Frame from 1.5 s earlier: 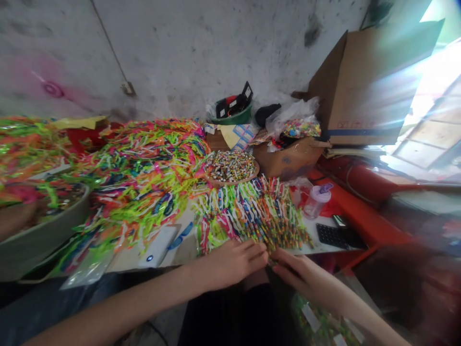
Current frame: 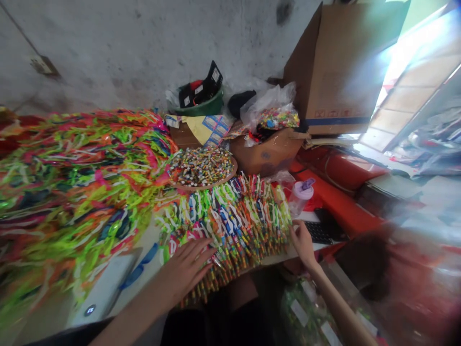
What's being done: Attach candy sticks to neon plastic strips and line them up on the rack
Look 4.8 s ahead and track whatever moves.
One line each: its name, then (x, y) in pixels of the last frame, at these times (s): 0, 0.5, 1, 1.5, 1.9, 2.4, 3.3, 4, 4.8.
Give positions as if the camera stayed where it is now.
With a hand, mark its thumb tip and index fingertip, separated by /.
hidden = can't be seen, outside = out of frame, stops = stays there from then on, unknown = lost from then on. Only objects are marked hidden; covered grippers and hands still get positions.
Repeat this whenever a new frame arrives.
candy stick with neon yellow plastic strips: (283, 206) (276, 211) (257, 232) (259, 250) (252, 271) (254, 284) (257, 293) (259, 293) hidden
left hand: (206, 265)/(216, 251) (229, 262)/(233, 236) (263, 245)/(258, 249) (240, 273)/(251, 257) (251, 284)/(254, 261) (234, 296)/(248, 277) (239, 302)/(247, 289) (257, 302)/(260, 286) (239, 284)/(245, 265)
right hand: (290, 226)/(291, 224) (287, 242)/(290, 235) (275, 280)/(271, 264) (283, 261)/(279, 238) (254, 276)/(253, 264) (267, 292)/(257, 269) (270, 313)/(255, 293) (265, 303)/(263, 299) (293, 240)/(297, 240)

